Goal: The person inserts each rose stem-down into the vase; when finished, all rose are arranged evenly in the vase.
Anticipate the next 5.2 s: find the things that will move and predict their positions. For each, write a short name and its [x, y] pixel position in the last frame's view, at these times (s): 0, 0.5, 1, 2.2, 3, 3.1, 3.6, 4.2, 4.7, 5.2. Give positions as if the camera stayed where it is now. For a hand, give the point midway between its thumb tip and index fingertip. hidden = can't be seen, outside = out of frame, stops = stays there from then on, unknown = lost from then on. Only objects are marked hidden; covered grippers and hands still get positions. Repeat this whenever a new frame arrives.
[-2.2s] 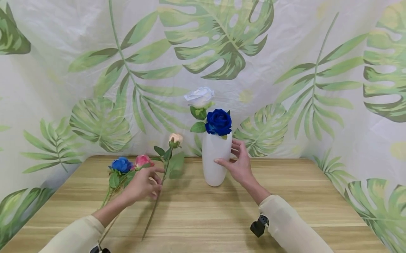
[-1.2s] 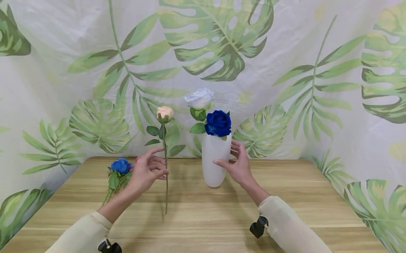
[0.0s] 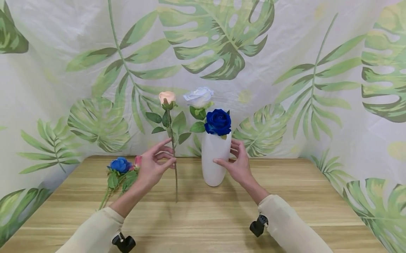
peach rose: [170, 126] [170, 114] [158, 102] [144, 92] [143, 92] [148, 91] [164, 90] [181, 92] [168, 99] [175, 95]
left hand: [167, 149] [171, 137] [168, 124] [163, 108] [167, 104] [170, 105] [183, 109] [193, 113] [183, 108] [184, 106]

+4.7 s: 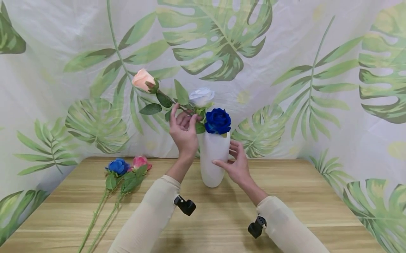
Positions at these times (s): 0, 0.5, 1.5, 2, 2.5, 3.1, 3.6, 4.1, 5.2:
peach rose: [167, 100] [174, 95] [196, 98] [197, 108] [197, 108] [200, 109] [206, 115] stops
left hand: [182, 109] [183, 107] [198, 116] [196, 119] [185, 109] [194, 110] [202, 120] [200, 121] [145, 172]

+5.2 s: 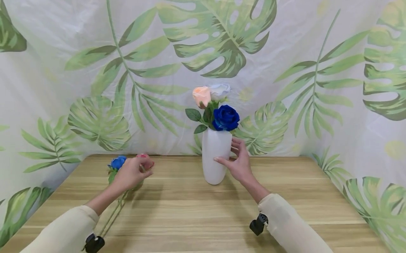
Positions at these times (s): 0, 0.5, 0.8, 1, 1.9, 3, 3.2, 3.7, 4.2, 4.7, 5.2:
pink rose: [131, 185] [131, 185] [131, 185] [133, 179] [137, 181] [152, 137] [152, 132] [154, 123] [156, 118] [151, 118] [155, 113]
left hand: [147, 169] [129, 184] [122, 190] [120, 195] [121, 194] [136, 153] [137, 151] [145, 151] [152, 144] [152, 141] [156, 142]

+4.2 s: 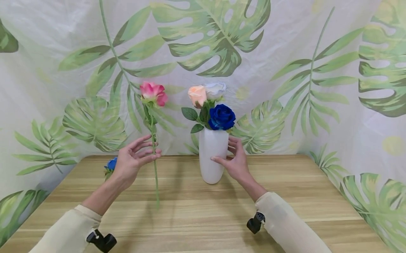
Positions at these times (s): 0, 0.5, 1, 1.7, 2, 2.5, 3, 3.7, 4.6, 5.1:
pink rose: [150, 117] [145, 117] [149, 112] [149, 109] [158, 100] [159, 93] [150, 77] [142, 70] [126, 88] [123, 94]
left hand: [149, 144] [149, 141] [153, 142] [155, 135] [162, 132] [166, 128] [166, 118] [167, 105] [160, 106] [165, 108]

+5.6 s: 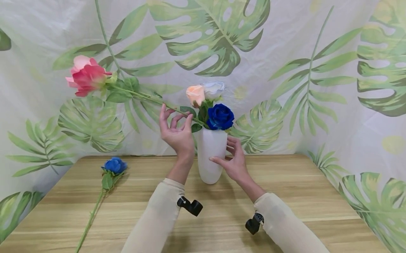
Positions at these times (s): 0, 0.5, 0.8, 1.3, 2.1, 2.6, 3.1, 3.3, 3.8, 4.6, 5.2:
pink rose: [128, 91] [143, 90] [154, 84] [159, 87] [182, 90] [178, 94] [190, 95] [189, 98] [189, 97] [200, 103] [204, 105]
left hand: [172, 109] [182, 112] [188, 112] [185, 111] [190, 114] [183, 111] [189, 112] [187, 113] [186, 107] [196, 112] [200, 114]

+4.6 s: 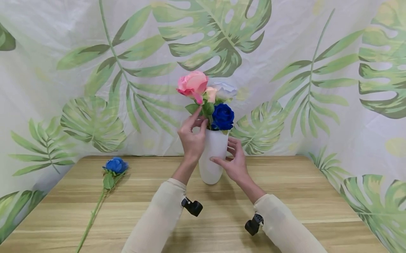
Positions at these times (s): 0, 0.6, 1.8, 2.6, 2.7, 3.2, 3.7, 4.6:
pink rose: [202, 104] [206, 106] [205, 112] stops
left hand: [197, 112] [201, 115] [199, 117] [188, 132] [184, 138] [158, 157] [126, 165] unknown

